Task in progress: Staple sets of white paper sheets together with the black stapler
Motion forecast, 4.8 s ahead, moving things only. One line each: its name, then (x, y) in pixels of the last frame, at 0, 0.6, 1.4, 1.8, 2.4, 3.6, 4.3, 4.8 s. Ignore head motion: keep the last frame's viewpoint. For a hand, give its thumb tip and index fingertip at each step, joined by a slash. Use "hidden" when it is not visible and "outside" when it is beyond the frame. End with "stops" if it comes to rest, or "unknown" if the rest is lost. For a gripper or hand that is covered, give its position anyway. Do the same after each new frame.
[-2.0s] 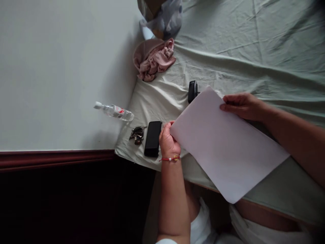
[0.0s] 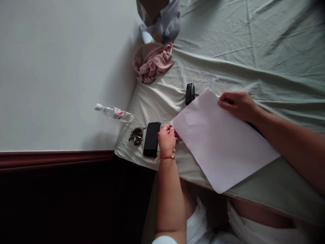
stack of white paper sheets: (222, 140) (226, 145) (223, 146) (223, 146) (223, 144) (224, 142) stops
black stapler: (190, 94) (190, 94) (173, 109) (177, 111) (174, 117) (173, 116) (172, 113) (172, 113)
left hand: (174, 127)/(175, 126) (174, 112)/(176, 112) (172, 103)/(172, 117) (177, 106)/(174, 120) (171, 113)/(171, 126) (173, 120)/(172, 116) (165, 116)/(163, 115) (171, 121)/(175, 126)

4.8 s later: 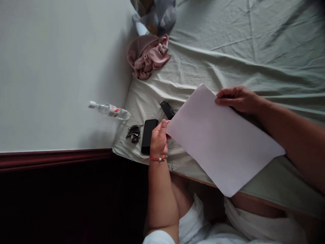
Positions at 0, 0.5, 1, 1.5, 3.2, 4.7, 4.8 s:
stack of white paper sheets: (223, 140) (223, 139) (223, 134) (220, 130) stops
left hand: (167, 118)/(172, 123) (177, 124)/(170, 126) (177, 123)/(171, 126) (171, 120)/(165, 126) (169, 120)/(169, 122) stops
right hand: (214, 103)/(216, 103) (214, 102)/(216, 102) (214, 101)/(213, 98) (216, 97)/(215, 94) (215, 97)/(216, 95) unknown

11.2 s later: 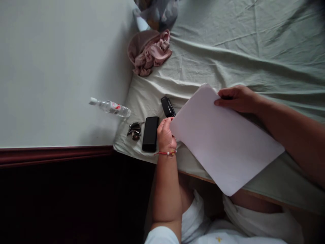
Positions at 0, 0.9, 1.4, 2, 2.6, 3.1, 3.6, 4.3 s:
left hand: (170, 116)/(171, 120) (175, 116)/(178, 117) (176, 117)/(179, 120) (176, 119)/(178, 120) (173, 119)/(171, 124) (174, 123)/(172, 123) (175, 122)/(173, 122) (171, 116)/(171, 121)

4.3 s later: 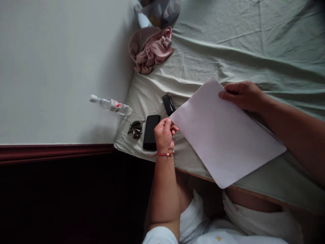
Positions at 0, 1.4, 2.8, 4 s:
left hand: (173, 115)/(172, 120) (175, 122)/(175, 124) (165, 122)/(173, 111) (160, 115)/(167, 117)
right hand: (219, 96)/(233, 98) (218, 98)/(214, 90) (219, 99)/(214, 98) (227, 101)/(227, 96)

